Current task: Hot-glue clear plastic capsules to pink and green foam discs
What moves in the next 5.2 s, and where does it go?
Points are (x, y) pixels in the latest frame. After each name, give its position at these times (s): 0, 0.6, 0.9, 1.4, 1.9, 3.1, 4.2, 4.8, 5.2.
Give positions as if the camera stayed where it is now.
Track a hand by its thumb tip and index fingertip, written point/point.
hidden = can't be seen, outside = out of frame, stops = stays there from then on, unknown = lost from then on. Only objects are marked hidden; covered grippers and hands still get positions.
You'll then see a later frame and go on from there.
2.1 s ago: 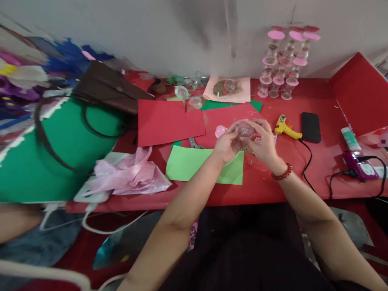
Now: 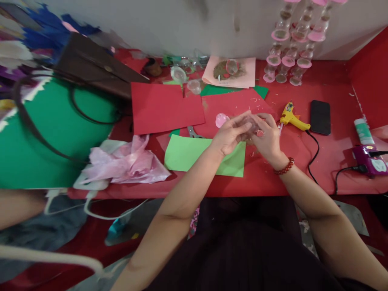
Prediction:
clear plastic hourglass capsule: (251, 126) (252, 124) (250, 127) (251, 127) (250, 128) (247, 123) (252, 118) (246, 118) (251, 132)
left hand: (252, 123)/(252, 110) (254, 129)/(253, 111) (252, 120)/(253, 114) (252, 122)/(253, 112) (253, 128)/(253, 110) (245, 119)/(242, 111) (251, 117)/(251, 110) (244, 114)/(246, 103) (251, 114)/(256, 127)
right hand: (250, 128)/(246, 117) (253, 129)/(247, 116) (249, 129)/(245, 119) (249, 129)/(245, 117) (250, 128)/(247, 117) (246, 124)/(244, 112) (249, 126)/(253, 105) (271, 113)/(264, 121) (253, 122)/(252, 120)

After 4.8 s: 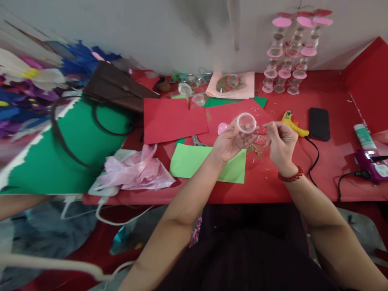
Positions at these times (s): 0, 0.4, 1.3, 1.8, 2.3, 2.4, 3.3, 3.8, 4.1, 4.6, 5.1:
clear plastic hourglass capsule: (246, 126) (250, 139) (250, 139) (249, 142) (253, 141) (252, 137) (246, 133) (240, 126) (235, 123) (238, 122) (235, 119)
left hand: (243, 123)/(245, 113) (249, 123)/(255, 135) (247, 122)/(251, 141) (245, 118)/(253, 144) (256, 133)/(256, 141) (254, 132)/(255, 137) (235, 115)/(248, 128) (232, 116)/(238, 117) (223, 115)/(235, 108) (234, 119)/(233, 105) (233, 119)/(229, 108)
right hand: (267, 121)/(262, 129) (252, 130)/(251, 128) (258, 126)/(259, 134) (249, 130)/(249, 131) (260, 122)/(260, 131) (264, 119)/(262, 129) (249, 130)/(253, 141) (249, 129)/(252, 138) (242, 147)/(244, 153) (235, 172)/(240, 177) (250, 136)/(254, 141)

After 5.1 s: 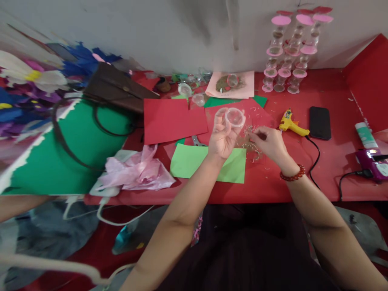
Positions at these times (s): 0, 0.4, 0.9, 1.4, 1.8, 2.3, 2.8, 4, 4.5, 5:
clear plastic hourglass capsule: (234, 119) (245, 123) (250, 126) (254, 124) (253, 124) (253, 124) (238, 121) (240, 121) (241, 124) (238, 123)
yellow hot glue gun: (290, 124) (290, 124) (290, 124) (290, 124) (290, 124) (290, 124) (289, 123) (277, 118) (274, 119) (284, 112)
left hand: (233, 119)/(228, 108) (244, 130)/(238, 118) (250, 126)/(243, 136) (250, 134)/(247, 138) (251, 127)/(244, 133) (255, 133)/(250, 122) (235, 113)/(237, 114) (234, 118)/(234, 114) (237, 120)/(237, 117) (241, 122)/(236, 119)
right hand: (250, 135)/(254, 140) (250, 125)/(251, 136) (250, 124)/(256, 137) (255, 119)/(259, 134) (253, 122)/(258, 135) (254, 121)/(258, 136) (291, 133)/(291, 125) (276, 126)/(266, 132) (276, 125)/(266, 137) (287, 115)/(273, 132)

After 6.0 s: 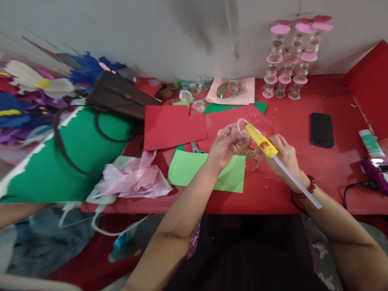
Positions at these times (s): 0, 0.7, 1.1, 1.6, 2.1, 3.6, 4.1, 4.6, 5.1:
clear plastic hourglass capsule: (242, 129) (233, 141) (236, 130) (240, 133) (239, 132) (237, 130) (242, 132) stops
yellow hot glue gun: (262, 141) (272, 127) (273, 127) (271, 132) (267, 135) (277, 125) (267, 131) (267, 132) (272, 133)
left hand: (240, 128)/(239, 126) (232, 126)/(231, 131) (233, 125)/(233, 123) (238, 126)/(239, 127) (238, 127)/(237, 128) (232, 123)/(234, 124) (237, 125)/(239, 125) (234, 123)/(235, 125) (238, 126)/(238, 124)
right hand: (256, 147)/(265, 148) (277, 123)/(268, 142) (278, 126)/(268, 141) (270, 138)/(265, 145) (261, 142)/(262, 146) (278, 124)/(271, 141) (273, 125)/(264, 146) (266, 136)/(267, 147) (275, 137)/(266, 148)

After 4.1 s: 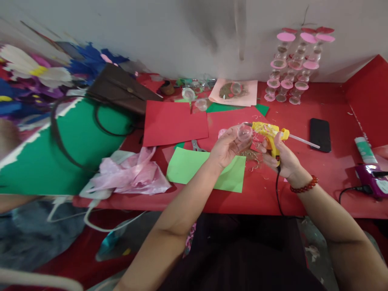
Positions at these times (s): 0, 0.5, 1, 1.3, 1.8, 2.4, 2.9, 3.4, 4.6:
yellow hot glue gun: (270, 133) (270, 134) (275, 135) (273, 135) (272, 135) (272, 135) (273, 135) (273, 135) (297, 122)
right hand: (276, 128)/(266, 147) (269, 138)/(268, 149) (278, 139)/(267, 149) (274, 139)/(269, 150) (271, 139)/(269, 152) (269, 141)/(271, 153) (269, 140)/(272, 152) (267, 139)/(273, 152) (314, 116)/(290, 133)

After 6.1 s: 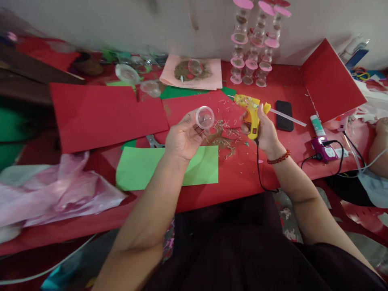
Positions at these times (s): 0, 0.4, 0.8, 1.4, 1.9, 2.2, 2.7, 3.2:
clear plastic hourglass capsule: (204, 119) (201, 126) (211, 135) (218, 138) (224, 140) (227, 141) (219, 137) (216, 136)
left hand: (196, 113)/(197, 112) (191, 117)/(199, 115) (219, 130)/(217, 127) (260, 135)/(254, 136) (256, 130)/(250, 135) (238, 127)/(234, 131) (225, 121)/(220, 126) (220, 122)/(217, 126)
right hand: (255, 101)/(247, 113) (258, 109)/(246, 114) (256, 118)/(245, 114) (255, 116)/(247, 116) (252, 119)/(247, 121) (258, 114)/(250, 115) stops

